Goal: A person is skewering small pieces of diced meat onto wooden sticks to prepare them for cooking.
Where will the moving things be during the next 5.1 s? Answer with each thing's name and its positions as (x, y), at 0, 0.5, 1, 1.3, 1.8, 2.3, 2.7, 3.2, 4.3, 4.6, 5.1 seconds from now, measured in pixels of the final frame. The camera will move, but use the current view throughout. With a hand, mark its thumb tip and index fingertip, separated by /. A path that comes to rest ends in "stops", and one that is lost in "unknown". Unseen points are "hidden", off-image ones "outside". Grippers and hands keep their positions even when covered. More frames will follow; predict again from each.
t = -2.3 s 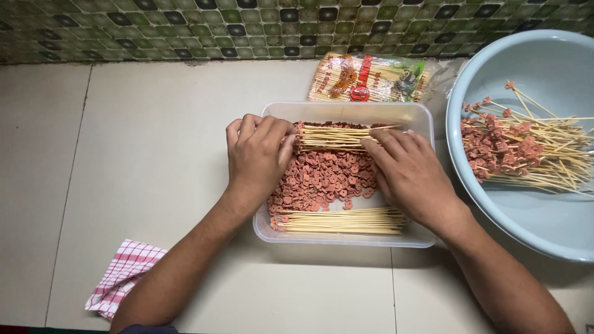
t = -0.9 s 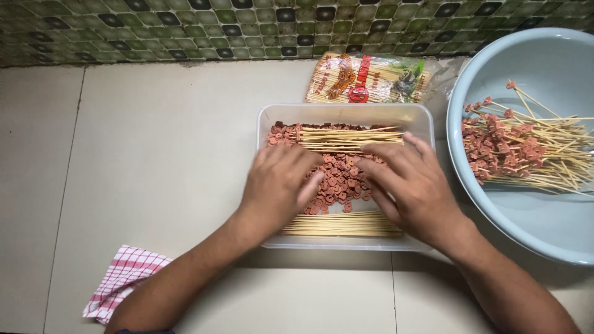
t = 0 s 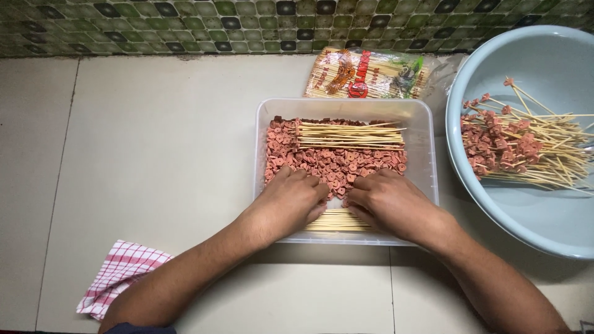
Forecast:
wooden skewer: hidden hidden hidden (342, 200) (352, 168) (397, 180) (398, 179) (399, 179) (395, 176) stops
left hand: (321, 209)/(320, 196) (316, 216)/(315, 202) (316, 217)/(314, 207) (323, 209)/(321, 199) (316, 169)/(314, 162) (325, 182)/(323, 171) (304, 207)/(316, 194) (306, 207)/(314, 196) (322, 161)/(328, 149) (324, 165)/(330, 151) (326, 165)/(329, 154)
right hand: (358, 209)/(358, 203) (359, 215)/(356, 207) (363, 212)/(358, 207) (362, 203)/(356, 197) (365, 171)/(367, 167) (363, 182)/(356, 171) (362, 183)/(357, 169) (364, 184)/(359, 168) (369, 171)/(365, 164) stops

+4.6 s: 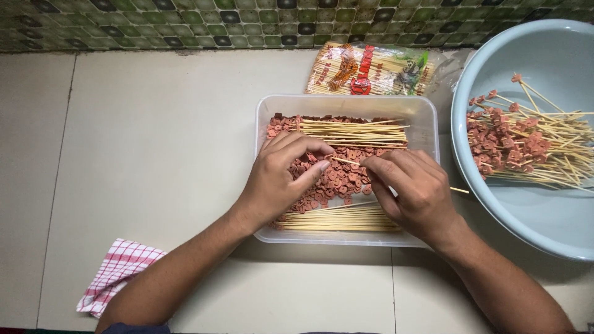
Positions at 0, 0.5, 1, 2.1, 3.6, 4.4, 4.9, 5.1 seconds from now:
wooden skewer: (397, 175) (397, 173) (396, 174) (354, 139) hidden hidden hidden hidden
left hand: (325, 163)/(331, 149) (327, 163)/(330, 152) (322, 163)/(327, 156) (291, 134)/(297, 129) (280, 124)/(287, 120) (324, 213)/(324, 201) (317, 219)/(318, 204) (315, 221)/(315, 206)
right hand: (371, 168)/(366, 164) (370, 169)/(365, 163) (370, 169)/(363, 165) (390, 148)/(381, 143) (375, 155)/(364, 132) (356, 207)/(350, 207) (357, 212)/(355, 206) (358, 216)/(357, 207)

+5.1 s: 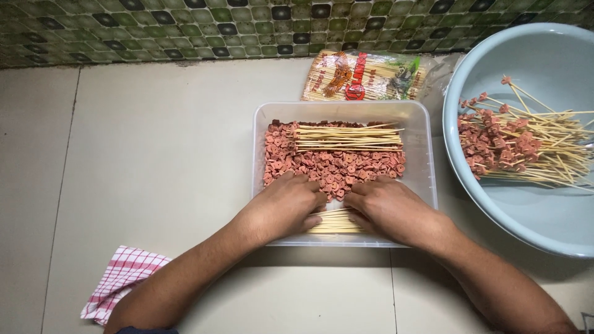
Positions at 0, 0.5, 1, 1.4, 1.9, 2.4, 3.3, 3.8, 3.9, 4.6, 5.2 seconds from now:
wooden skewer: hidden hidden hidden hidden hidden (343, 209) (365, 164) (403, 179) stops
left hand: (315, 223)/(315, 207) (314, 226)/(310, 212) (311, 223)/(308, 210) (309, 220)/(309, 211) (310, 219)/(308, 211) (313, 214)/(310, 209) (308, 170)/(302, 163) (323, 181)/(321, 171) (317, 188)/(322, 176) (310, 184)/(316, 178) (323, 169)/(330, 155)
right hand: (357, 217)/(356, 208) (361, 215)/(359, 209) (360, 214)/(357, 205) (361, 212)/(356, 207) (363, 211)/(357, 207) (363, 208)/(358, 201) (371, 163)/(372, 162) (364, 174)/(361, 174) (367, 168)/(364, 166) stops

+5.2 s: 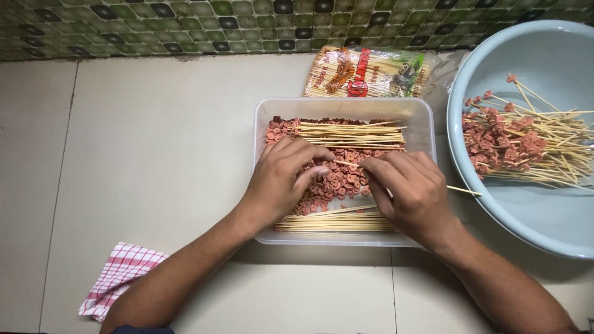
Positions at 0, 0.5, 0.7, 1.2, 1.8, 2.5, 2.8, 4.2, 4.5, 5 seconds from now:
wooden skewer: (407, 177) (405, 179) (404, 179) (402, 179) (402, 177) (387, 164) (342, 132) hidden hidden hidden
left hand: (324, 167)/(331, 153) (327, 171)/(332, 156) (329, 175)/(333, 159) (333, 177)/(334, 161) (326, 171)/(326, 160) (310, 164)/(313, 157) (271, 128)/(274, 123) (273, 125)/(277, 120) (294, 143)/(294, 138) (325, 202)/(323, 192)
right hand: (368, 168)/(364, 165) (364, 174)/(360, 170) (365, 176)/(361, 172) (362, 175)/(355, 169) (364, 172)/(358, 169) (371, 163)/(365, 156) (387, 147)/(381, 144) (376, 154)/(366, 134) (372, 159)/(361, 142) (354, 200)/(349, 196)

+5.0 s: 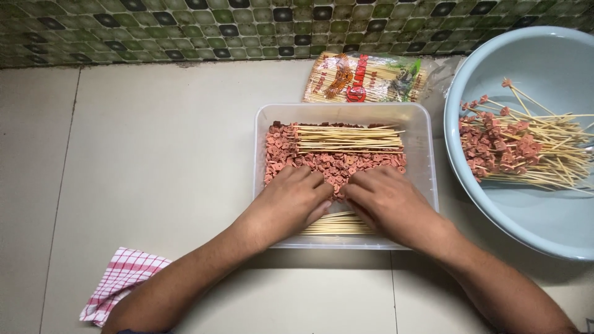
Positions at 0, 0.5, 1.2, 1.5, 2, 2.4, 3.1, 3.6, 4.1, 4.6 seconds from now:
wooden skewer: hidden hidden hidden hidden hidden hidden hidden (343, 199) (375, 175) (401, 189)
bunch of bare wooden skewers: (339, 225) (339, 225) (339, 225) (338, 222) (337, 209) (337, 214) stops
left hand: (326, 204)/(324, 194) (318, 213)/(316, 200) (313, 224)/(310, 211) (314, 231)/(309, 214) (310, 217)/(314, 197) (309, 214)/(313, 199) (312, 215)/(312, 201) (320, 202)/(318, 193) (312, 173)/(315, 166) (303, 179)/(306, 170)
right hand: (354, 202)/(350, 198) (359, 214)/(354, 209) (360, 216)/(356, 209) (355, 226)/(354, 208) (362, 219)/(361, 201) (361, 219)/(359, 203) (362, 209)/(357, 201) (356, 200)/(354, 198) (364, 177)/(355, 172) (362, 179)/(351, 173)

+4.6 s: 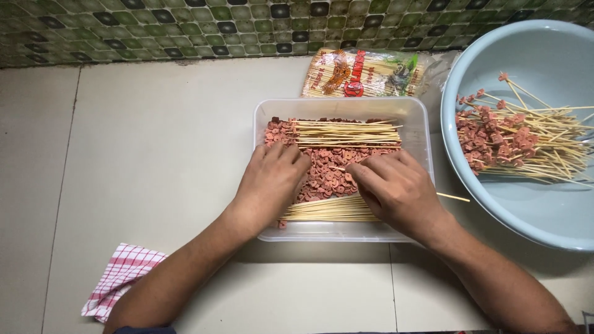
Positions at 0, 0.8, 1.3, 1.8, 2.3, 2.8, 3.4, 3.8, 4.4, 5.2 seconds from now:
wooden skewer: (399, 184) (400, 182) (396, 185) (395, 186) (395, 185) (393, 179) (346, 144) hidden hidden hidden
left hand: (301, 176)/(304, 166) (320, 168)/(322, 156) (325, 173)/(327, 156) (331, 181)/(332, 162) (334, 179)/(331, 157) (324, 174)/(324, 166) (284, 137)/(288, 133) (275, 127)/(276, 125) stops
right hand: (359, 174)/(348, 169) (362, 171)/(356, 166) (359, 175)/(350, 170) (356, 179)/(348, 174) (356, 179)/(345, 174) (356, 176)/(348, 171) (379, 148)/(368, 145) (362, 156)/(353, 132) (360, 161)/(353, 135) (358, 163)/(352, 137)

